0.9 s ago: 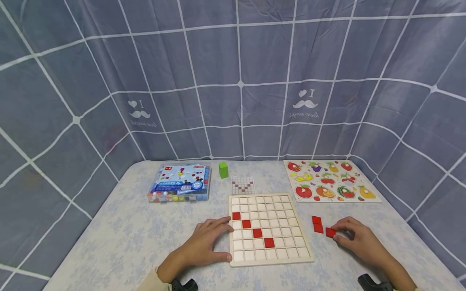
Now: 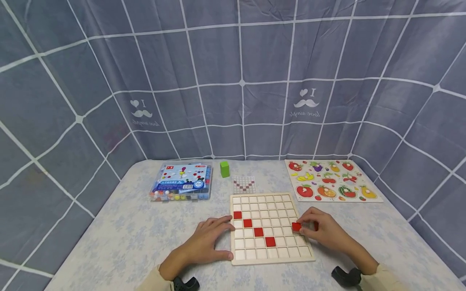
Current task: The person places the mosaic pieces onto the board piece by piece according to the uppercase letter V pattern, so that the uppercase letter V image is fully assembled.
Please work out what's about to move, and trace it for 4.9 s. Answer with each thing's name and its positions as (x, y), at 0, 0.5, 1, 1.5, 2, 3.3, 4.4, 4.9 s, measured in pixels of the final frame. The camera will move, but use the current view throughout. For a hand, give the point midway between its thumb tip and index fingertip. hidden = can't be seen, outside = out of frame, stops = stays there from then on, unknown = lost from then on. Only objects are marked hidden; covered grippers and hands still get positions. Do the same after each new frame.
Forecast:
red square mosaic tile: (296, 226) (281, 228) (280, 231) stops
right hand: (296, 229) (280, 230) (279, 232) (280, 233) (278, 233) (276, 232) (317, 220) (319, 224)

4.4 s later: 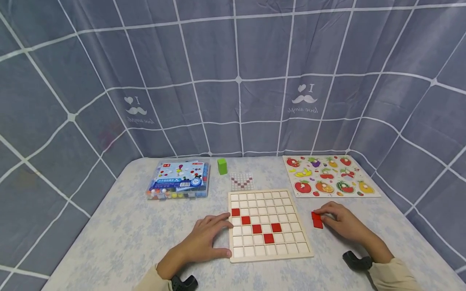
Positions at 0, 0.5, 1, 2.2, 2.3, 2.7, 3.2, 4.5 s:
red square mosaic tile: (316, 216) (318, 216) (323, 214) (324, 215) (324, 215) (322, 214) (301, 213) (283, 218)
right hand: (316, 216) (317, 219) (322, 217) (323, 219) (323, 219) (321, 218) (299, 216) (282, 219)

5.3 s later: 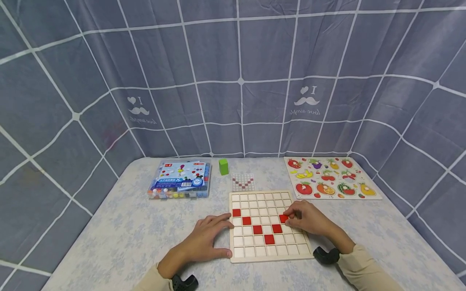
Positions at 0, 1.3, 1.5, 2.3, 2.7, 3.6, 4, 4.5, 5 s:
red square mosaic tile: (318, 226) (318, 226) (318, 226) (318, 226) (319, 225) (318, 226) (315, 220) (295, 207) (291, 208)
right hand: (283, 220) (284, 220) (284, 220) (319, 227) (320, 230) (319, 229) (316, 222) (295, 209) (291, 210)

